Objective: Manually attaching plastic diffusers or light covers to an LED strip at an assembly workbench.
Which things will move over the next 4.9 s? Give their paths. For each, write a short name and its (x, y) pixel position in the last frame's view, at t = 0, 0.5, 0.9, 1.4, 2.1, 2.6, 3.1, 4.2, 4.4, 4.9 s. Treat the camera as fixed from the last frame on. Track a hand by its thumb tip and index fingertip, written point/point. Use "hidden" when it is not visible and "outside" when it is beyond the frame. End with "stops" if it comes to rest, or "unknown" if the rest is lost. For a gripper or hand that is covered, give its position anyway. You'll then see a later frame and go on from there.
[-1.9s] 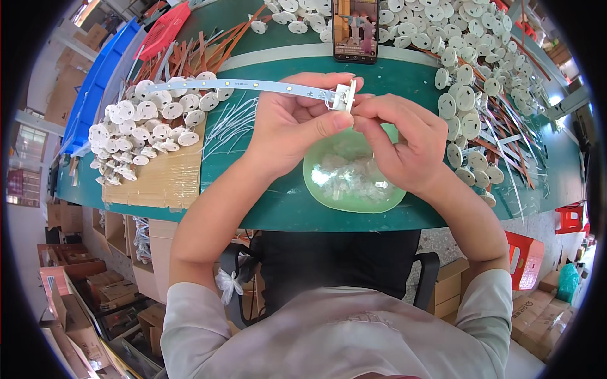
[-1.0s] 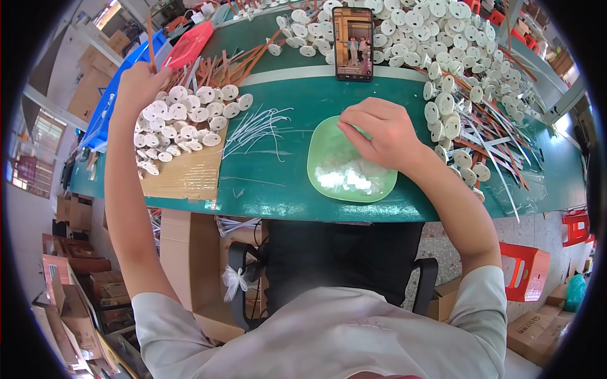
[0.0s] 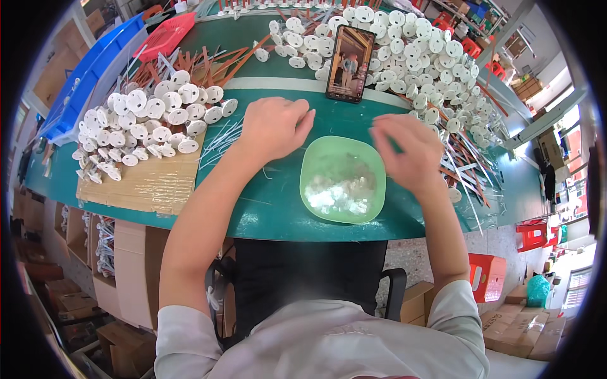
LED strip with white round base: hidden hidden hidden hidden (383, 139) (342, 77) (341, 76) (315, 64) (315, 62) (316, 67)
left hand: (311, 111)/(293, 119) (319, 120)/(303, 122) (322, 125)/(309, 123) (324, 128)/(309, 129) (346, 128)/(355, 156) (337, 113)/(342, 126) (340, 133)/(353, 128) (342, 147)/(344, 122) (342, 139)/(343, 106) (343, 140)/(350, 108)
right hand: (378, 129)/(381, 124) (449, 146)/(451, 141) (449, 150)/(452, 143) (451, 149)/(453, 142) (394, 128)/(392, 125) (339, 138)/(344, 128) (349, 139)/(351, 123) (353, 145)/(355, 127) (351, 140)/(354, 125) (349, 145)/(353, 131)

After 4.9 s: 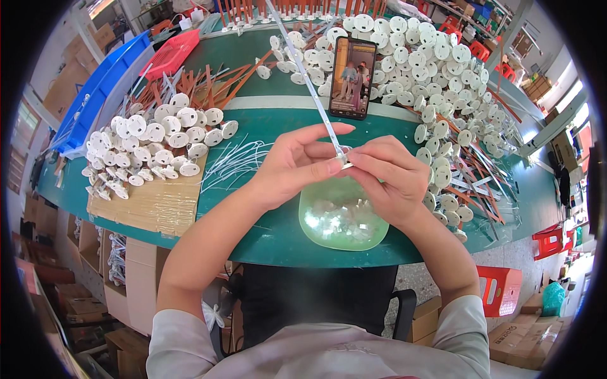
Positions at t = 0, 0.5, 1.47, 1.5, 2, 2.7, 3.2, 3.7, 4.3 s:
LED strip with white round base: (310, 87) (294, 87) (260, 88) (260, 88) (262, 92) (250, 92) (263, 98) (266, 99) (270, 102)
left hand: (341, 166)/(350, 129) (336, 163)/(343, 136) (335, 158)/(329, 130) (335, 159)/(330, 130) (338, 159)/(331, 135) (343, 168)/(333, 138) (339, 160)/(335, 132) (335, 157)/(333, 130) (328, 148)/(330, 123)
right hand: (349, 170)/(352, 156) (357, 162)/(344, 152) (333, 222)/(321, 206) (333, 221)/(321, 207) (333, 207)/(332, 203) (336, 193)/(337, 185) (349, 158)/(348, 147) (346, 158)/(350, 151) (350, 151)/(368, 152)

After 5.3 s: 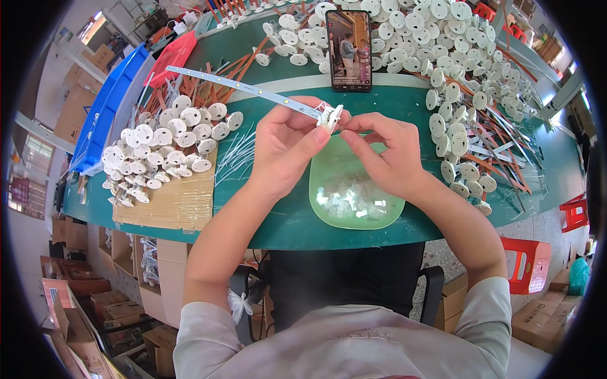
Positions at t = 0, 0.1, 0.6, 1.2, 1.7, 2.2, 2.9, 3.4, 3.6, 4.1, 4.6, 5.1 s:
LED strip with white round base: (258, 92) (258, 92) (259, 93) (237, 105) (248, 129) (254, 131) (256, 126) (263, 122) (248, 109) (134, 101) hidden hidden
left hand: (320, 130)/(324, 99) (319, 131)/(324, 99) (321, 133)/(325, 101) (333, 132)/(322, 99) (336, 142)/(323, 107) (333, 145)/(323, 109) (341, 148)/(327, 120) (344, 144)/(329, 121) (340, 140)/(329, 115) (126, 92)/(119, 86) (290, 90)/(272, 85) (298, 110)/(296, 100)
right hand: (347, 135)/(345, 126) (348, 134)/(344, 125) (354, 131)/(350, 123) (366, 125)/(363, 120) (358, 135)/(356, 133) (357, 137)/(355, 134) (357, 140)/(354, 134) (358, 142)/(354, 133) (353, 141)/(350, 130) (348, 141)/(349, 138) (353, 123)/(371, 128) (497, 105)/(499, 87)

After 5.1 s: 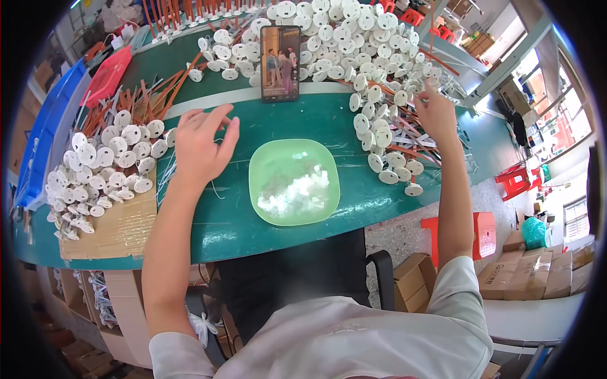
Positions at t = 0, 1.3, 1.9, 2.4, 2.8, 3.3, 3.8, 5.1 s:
LED strip with white round base: hidden (277, 66) (246, 92) (221, 88) (220, 90) (174, 96) (166, 147) (156, 142)
left hand: (234, 121)/(231, 111) (275, 152)/(277, 148) (266, 148)/(276, 117) (260, 149)/(269, 116) (260, 156)/(265, 123) (258, 141)/(246, 111) (269, 148)/(258, 120) (262, 140)/(249, 116)
right hand: (419, 100)/(422, 84) (290, 133)/(283, 131) (289, 140)/(281, 130) (290, 138)/(274, 131) (293, 140)/(275, 131) (284, 143)/(280, 129) (282, 191)/(279, 187) (277, 147)/(273, 147)

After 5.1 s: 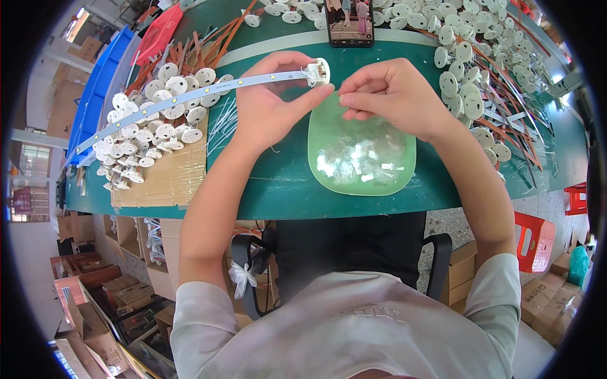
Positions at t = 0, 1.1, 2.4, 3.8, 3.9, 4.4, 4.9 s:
LED strip with white round base: (197, 94) (197, 93) (216, 105) (201, 93) (201, 93) (211, 95) (228, 98)
left hand: (327, 89)/(310, 61) (326, 91)/(310, 62) (346, 132)/(343, 97) (345, 126)/(340, 101) (345, 127)/(341, 102) (321, 95)/(307, 51) (331, 109)/(325, 57)
right hand: (345, 100)/(340, 99) (341, 115)/(336, 110) (354, 77)/(350, 74) (354, 89)/(350, 84) (354, 89)/(350, 83) (366, 74)/(366, 69) (353, 90)/(350, 84)

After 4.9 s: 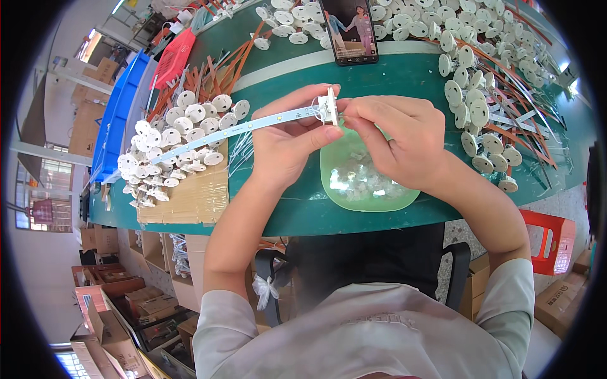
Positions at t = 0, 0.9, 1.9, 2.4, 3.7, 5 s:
LED strip with white round base: (242, 128) (176, 65) (149, 106) (159, 114) hidden hidden
LED strip with white round base: hidden hidden hidden hidden (486, 57) (331, 47)
left hand: (337, 132)/(328, 82) (255, 68)/(235, 49) (152, 107)/(150, 101) (155, 107)/(155, 107) (334, 96)/(329, 103) (311, 125)/(367, 120)
right hand: (356, 112)/(352, 108) (359, 108)/(356, 100) (346, 139)/(347, 134) (348, 140)/(349, 136) (487, 53)/(494, 53) (337, 135)/(313, 132)

